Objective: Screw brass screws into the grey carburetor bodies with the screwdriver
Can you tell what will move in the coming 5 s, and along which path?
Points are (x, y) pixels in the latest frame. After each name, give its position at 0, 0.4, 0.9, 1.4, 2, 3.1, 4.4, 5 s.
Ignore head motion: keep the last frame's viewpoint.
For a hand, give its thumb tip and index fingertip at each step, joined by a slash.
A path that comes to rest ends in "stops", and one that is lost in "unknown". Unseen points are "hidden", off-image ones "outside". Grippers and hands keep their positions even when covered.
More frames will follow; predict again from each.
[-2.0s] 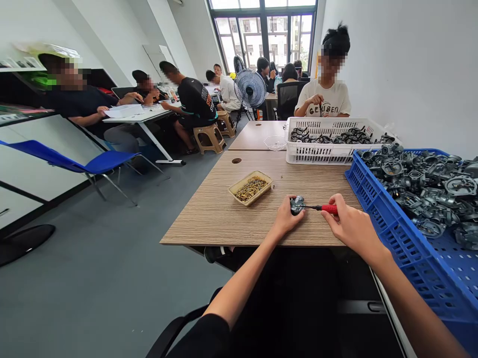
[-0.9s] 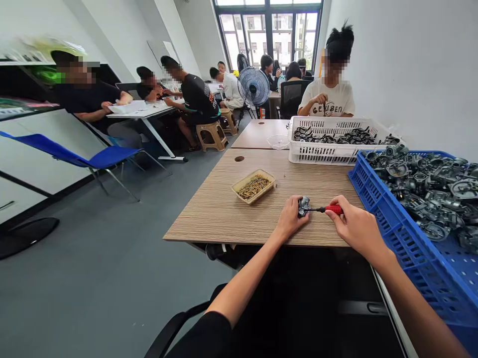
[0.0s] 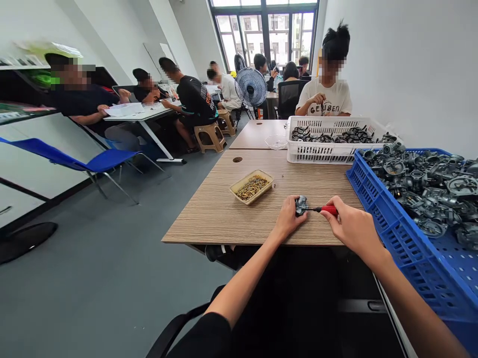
grey carburetor body: (301, 205) (299, 205) (299, 205) (299, 204) (299, 205) (303, 204) outside outside
left hand: (305, 212)/(301, 198) (305, 210)/(299, 199) (304, 211)/(299, 199) (304, 210)/(299, 199) (304, 210)/(299, 199) (303, 205)/(300, 198) (285, 196)/(292, 200) (286, 198)/(293, 202)
right hand: (324, 210)/(330, 210) (331, 206)/(332, 203) (330, 206)/(332, 204) (330, 208)/(333, 205) (332, 208)/(336, 206) (321, 209)/(328, 202) outside unknown

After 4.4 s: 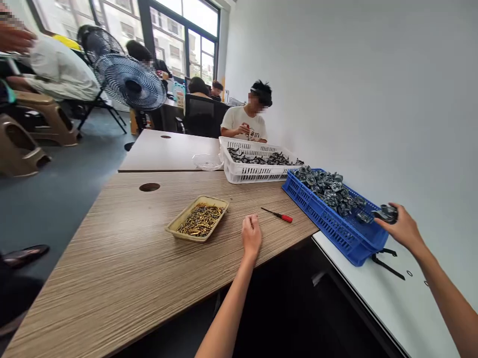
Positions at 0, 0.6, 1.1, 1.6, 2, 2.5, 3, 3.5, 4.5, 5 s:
grey carburetor body: (386, 214) (406, 257) (423, 295) (423, 295) (423, 295) (423, 295) hidden hidden hidden hidden
grey carburetor body: hidden hidden hidden hidden hidden hidden (304, 178) (313, 170) (255, 220) (254, 222)
left hand: (252, 215)/(258, 217) (254, 216)/(259, 219) (255, 216)/(260, 219) (256, 216)/(257, 220) (258, 217)/(258, 222) (261, 217)/(260, 222) (261, 217)/(261, 221) (262, 217)/(262, 220) (259, 225)/(253, 213) (254, 227)/(249, 214)

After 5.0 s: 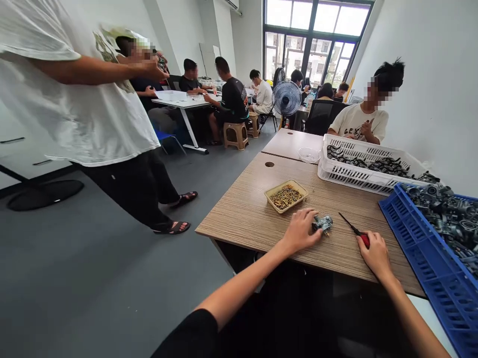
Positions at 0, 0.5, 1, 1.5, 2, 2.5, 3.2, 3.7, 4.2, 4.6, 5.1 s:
left hand: (319, 228)/(319, 213) (283, 196)/(286, 198) (287, 195)/(287, 197) (284, 190)/(286, 191) (277, 191)/(280, 192) (276, 194)/(279, 195) (285, 190)/(288, 191) (295, 191)/(297, 191) stops

